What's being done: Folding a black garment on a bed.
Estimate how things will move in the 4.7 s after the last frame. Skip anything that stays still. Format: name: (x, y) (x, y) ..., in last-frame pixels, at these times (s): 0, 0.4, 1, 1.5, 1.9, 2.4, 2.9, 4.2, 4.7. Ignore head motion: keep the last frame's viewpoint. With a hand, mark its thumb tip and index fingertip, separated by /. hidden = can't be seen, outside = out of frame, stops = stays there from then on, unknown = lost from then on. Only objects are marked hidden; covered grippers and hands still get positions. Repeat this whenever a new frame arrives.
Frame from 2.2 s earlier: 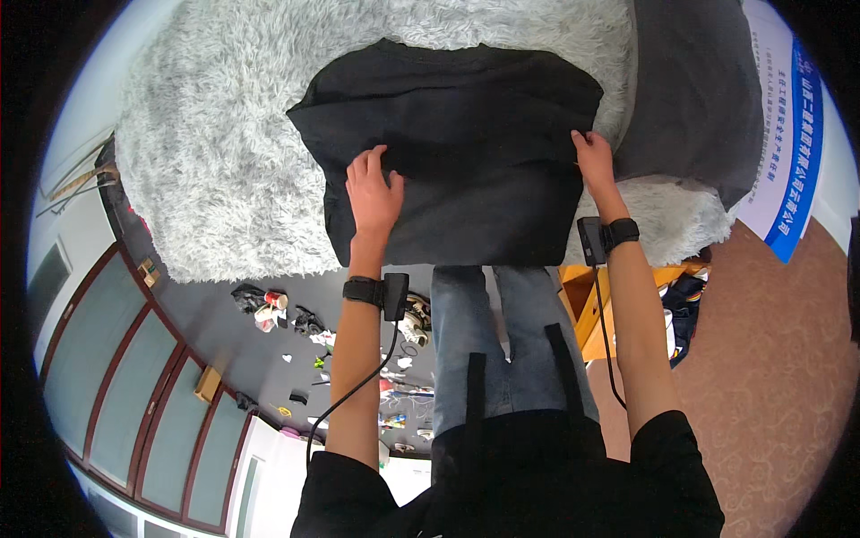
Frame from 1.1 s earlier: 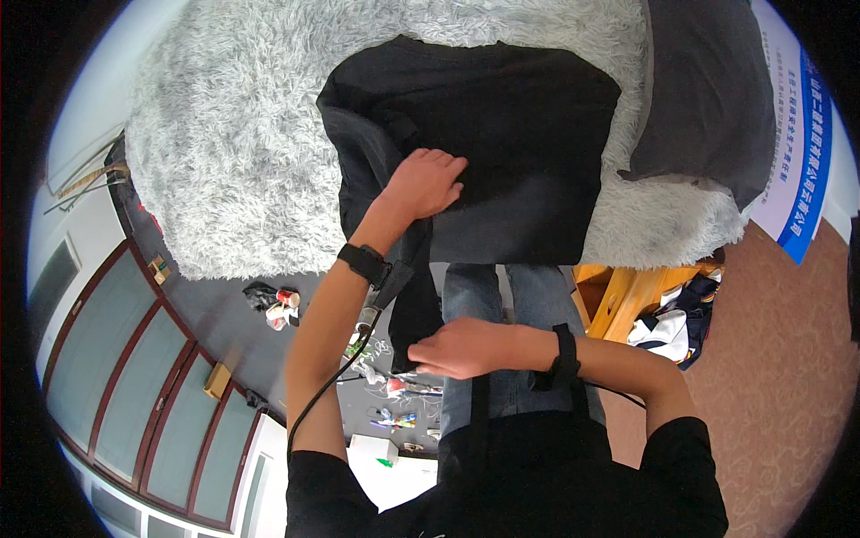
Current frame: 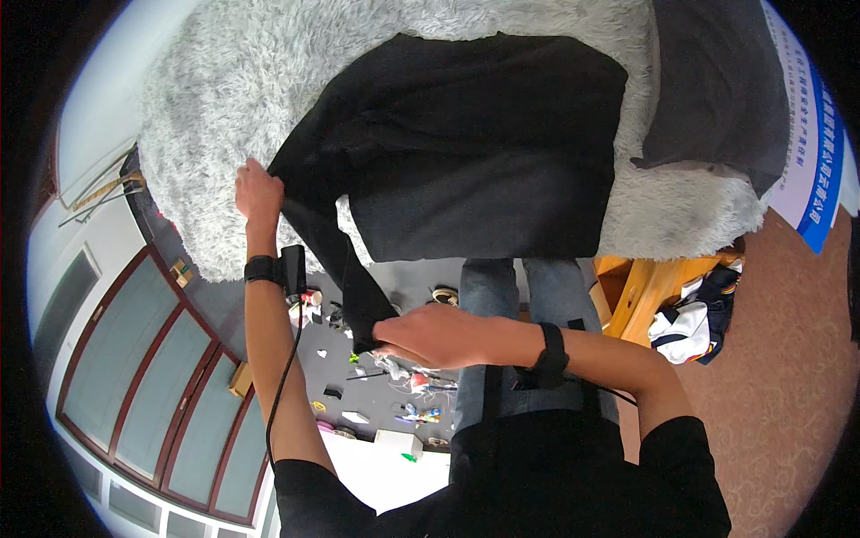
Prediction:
black sweatshirt: (470, 145) (477, 142) (482, 144) (475, 145) (472, 149) (475, 148) (478, 148) (479, 146) (493, 135)
left hand: (268, 176)/(254, 168) (380, 105)/(372, 98) (372, 127)/(359, 110) (354, 144)/(333, 147) (352, 132)/(348, 137) (358, 136)/(338, 132) (382, 163)/(397, 136) (319, 133)/(322, 121) (348, 104)/(347, 84)
right hand: (389, 356)/(396, 341) (375, 341)/(380, 332) (368, 346)/(371, 339) (380, 338)/(387, 330) (378, 338)/(384, 327) (379, 337)/(384, 328) (382, 336)/(389, 326) (602, 145)/(604, 137) (622, 121)/(625, 121)

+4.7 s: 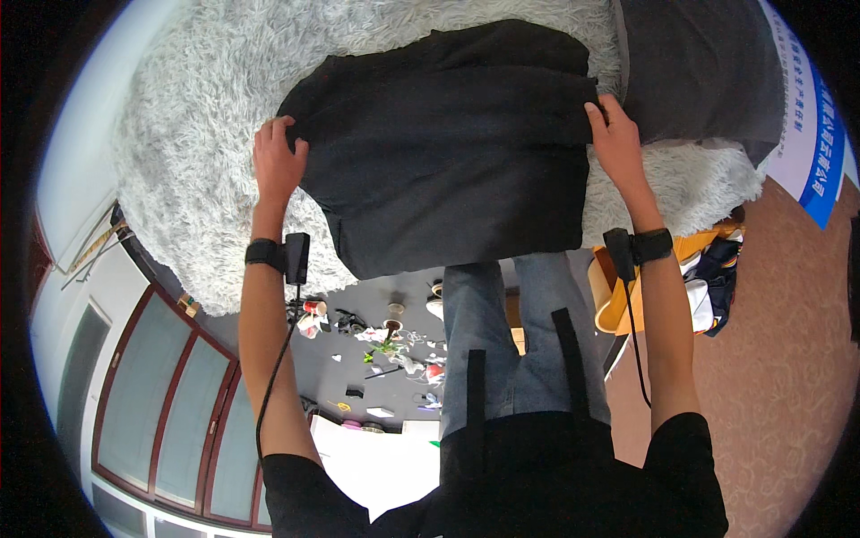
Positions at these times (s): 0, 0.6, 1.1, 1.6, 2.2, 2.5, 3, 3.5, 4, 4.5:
black sweatshirt: (446, 145) (447, 148) (448, 148) (452, 180) (454, 206) (454, 228) (453, 230) (440, 177) (441, 165) (436, 160)
left hand: (297, 139)/(290, 119) (366, 258)/(353, 251) (393, 282)/(388, 270) (374, 294)/(375, 292) (379, 314)/(386, 320) (360, 317)/(371, 325) (359, 318)/(364, 314) (333, 271)/(339, 264) (351, 223)/(340, 206) (342, 216)/(331, 210)
right hand: (590, 105)/(594, 102) (577, 195)/(587, 195) (566, 233)/(575, 223) (561, 260)/(569, 252) (561, 297)/(559, 284) (584, 292)/(586, 281) (596, 298)/(597, 290) (619, 240)/(615, 235) (577, 185)/(592, 158) (586, 170)/(590, 158)

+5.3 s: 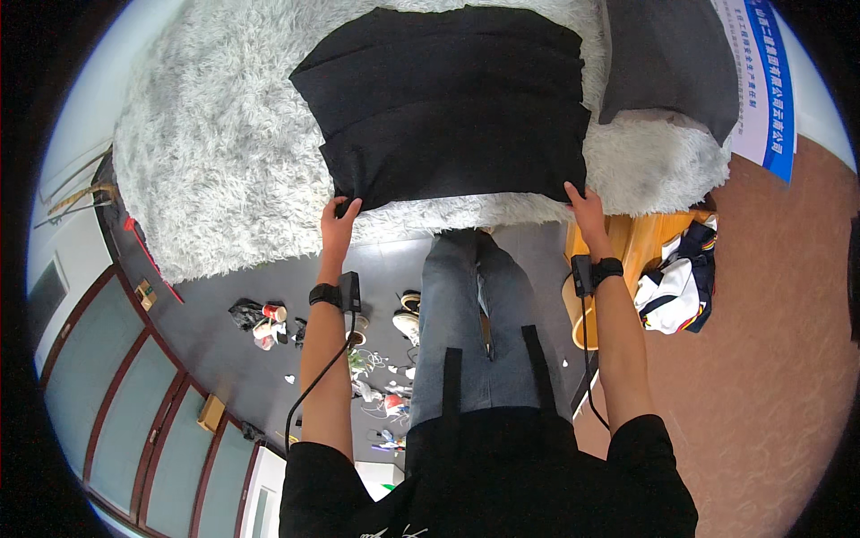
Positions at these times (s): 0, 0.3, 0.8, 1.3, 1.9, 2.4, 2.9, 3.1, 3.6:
black sweatshirt: (450, 108) (452, 106) (452, 140) (453, 160) (448, 120) (447, 122) (445, 114) (445, 113) (447, 123)
left hand: (358, 202)/(342, 198) (354, 213)/(343, 210) (340, 254)/(346, 253) (322, 243)/(327, 242) (288, 113)/(300, 117) (329, 106)/(317, 107) (299, 99)/(298, 104) (298, 102)/(298, 109) (329, 160)/(321, 159)
right hand: (570, 182)/(573, 185) (579, 196)/(574, 201) (579, 239)/(572, 245) (588, 240)/(586, 254) (613, 108)/(615, 124) (581, 89)/(606, 93) (583, 83)/(595, 89) (583, 78)/(595, 84) (567, 143)/(587, 152)

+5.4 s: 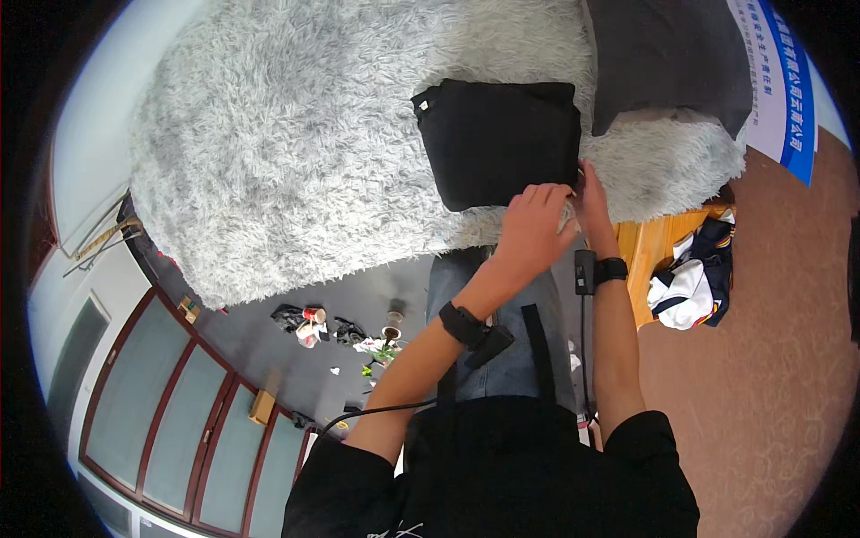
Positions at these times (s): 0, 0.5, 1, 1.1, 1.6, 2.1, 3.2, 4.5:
black sweatshirt: (500, 143) (499, 141) (502, 142) (500, 143) (496, 145) (417, 178) (453, 142) (510, 128)
left hand: (570, 219)/(566, 185) (519, 210)/(523, 177) (495, 175)/(474, 157) (465, 171)/(440, 162) (430, 189)/(454, 191) (410, 230)/(440, 211) (342, 201)/(350, 192) (501, 184)/(504, 171)
right hand: (582, 161)/(573, 159) (546, 161)/(579, 147) (544, 168)/(578, 160) (544, 169)/(578, 165) (508, 176)/(545, 157) (399, 311)/(411, 237) (581, 153)/(587, 145) (584, 146)/(598, 139)

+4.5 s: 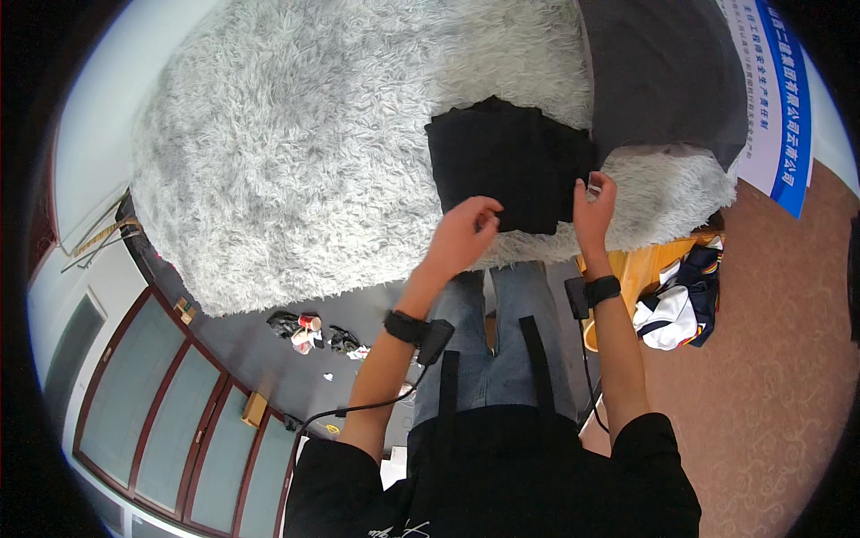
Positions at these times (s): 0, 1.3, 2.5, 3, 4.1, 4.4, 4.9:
black sweatshirt: (505, 164) (521, 169) (477, 72) outside outside outside outside
left hand: (494, 222)/(497, 209) (484, 166)/(463, 160) (420, 93)/(398, 87) outside outside outside (444, 70)/(441, 63)
right hand: (576, 180)/(590, 173) (570, 173)/(587, 172) (556, 83)/(563, 68) outside outside outside (543, 62)/(543, 66)

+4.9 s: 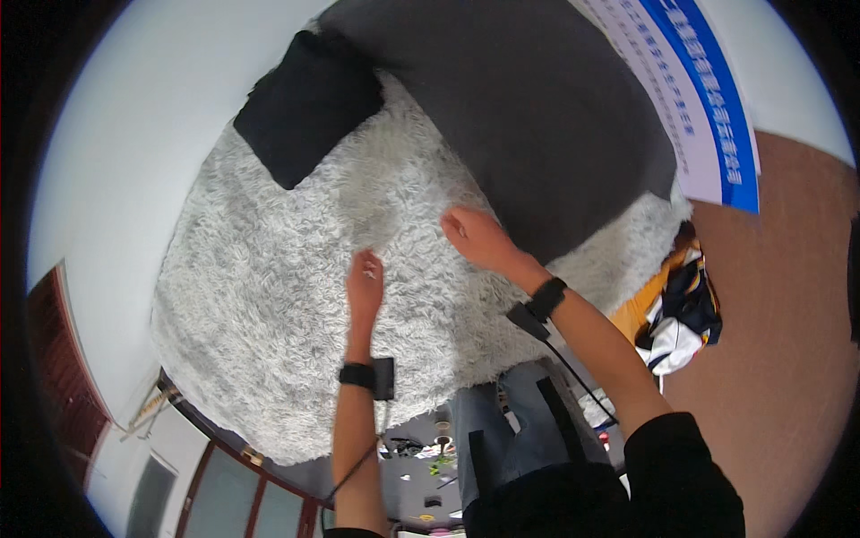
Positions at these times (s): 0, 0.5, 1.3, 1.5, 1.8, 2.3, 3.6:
white and navy garment with red and yellow stripes: (680, 317) (680, 317) (680, 317) (680, 317) (680, 317) (680, 323) (751, 434)
left hand: (376, 260)/(371, 252) (501, 386)/(498, 377) (447, 434)/(447, 434) (485, 440)/(478, 430) (508, 436)/(499, 424) (509, 450)/(501, 441) (745, 496)/(766, 460)
right hand: (445, 227)/(448, 226) (547, 361)/(548, 359) (604, 398)/(603, 394) (614, 381)/(610, 383) (631, 351)/(629, 349) (634, 349)/(630, 349) (726, 425)/(746, 421)

